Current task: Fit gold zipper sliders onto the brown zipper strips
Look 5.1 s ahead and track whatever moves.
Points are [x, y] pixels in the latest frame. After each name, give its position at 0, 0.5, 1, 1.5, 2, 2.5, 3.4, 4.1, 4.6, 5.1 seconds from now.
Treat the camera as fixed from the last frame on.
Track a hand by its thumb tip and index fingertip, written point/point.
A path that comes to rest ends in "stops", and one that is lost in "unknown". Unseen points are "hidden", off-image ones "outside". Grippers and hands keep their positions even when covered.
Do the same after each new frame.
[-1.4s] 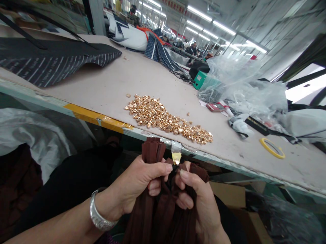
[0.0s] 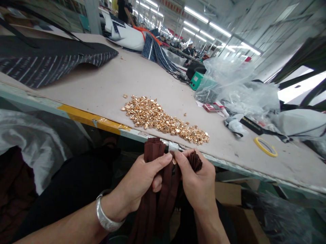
bundle of brown zipper strips: [153, 171] [158, 176] [155, 174] [154, 175] [155, 177] [152, 179] [152, 177] [155, 177] [143, 174] [150, 181]
bundle of brown zipper strips with sliders: [194, 165] [196, 167] [198, 154] [198, 152] [204, 154] [197, 183] [200, 181] [193, 185] [201, 181] [195, 202]
gold zipper slider: hidden hidden hidden hidden hidden [172, 169] [174, 160] stops
left hand: [173, 155]/[165, 172] [183, 177]/[177, 174] [178, 174]/[170, 177] [177, 171]/[169, 175] [176, 173]/[173, 175] [176, 171]/[171, 172] [174, 178]/[167, 178] [177, 189]/[174, 183] [173, 177]/[159, 181] [171, 169]/[165, 180]
right hand: [178, 151]/[179, 161] [177, 158]/[174, 161] [188, 139]/[190, 139] [191, 140]/[194, 147] [193, 144]/[196, 150] [178, 173]/[173, 169] [179, 171]/[179, 160] [165, 180]/[167, 175] [179, 171]/[177, 172] [176, 183]/[170, 182]

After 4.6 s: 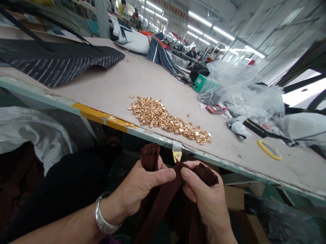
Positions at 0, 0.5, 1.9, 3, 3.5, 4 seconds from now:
bundle of brown zipper strips: [150, 169] [156, 176] [158, 165] [158, 160] [160, 156] [161, 153]
bundle of brown zipper strips with sliders: [205, 178] [199, 197] [195, 170] [195, 167] [193, 156] [190, 146]
left hand: [178, 173]/[164, 176] [176, 166]/[169, 176] [181, 160]/[175, 167] [179, 155]/[171, 165] unknown
right hand: [184, 168]/[181, 169] [181, 180]/[175, 177] [181, 160]/[181, 171] [180, 159]/[182, 172] unknown

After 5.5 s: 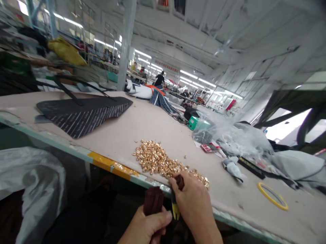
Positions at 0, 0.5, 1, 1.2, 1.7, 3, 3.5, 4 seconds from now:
bundle of brown zipper strips: [153, 205] [155, 210] [156, 217] [157, 228] [158, 229] [157, 240] [155, 230] [159, 224]
bundle of brown zipper strips with sliders: [179, 184] [186, 210] outside outside [194, 240] outside [200, 241] [196, 232]
gold zipper slider: hidden hidden hidden [178, 223] hidden [179, 214] stops

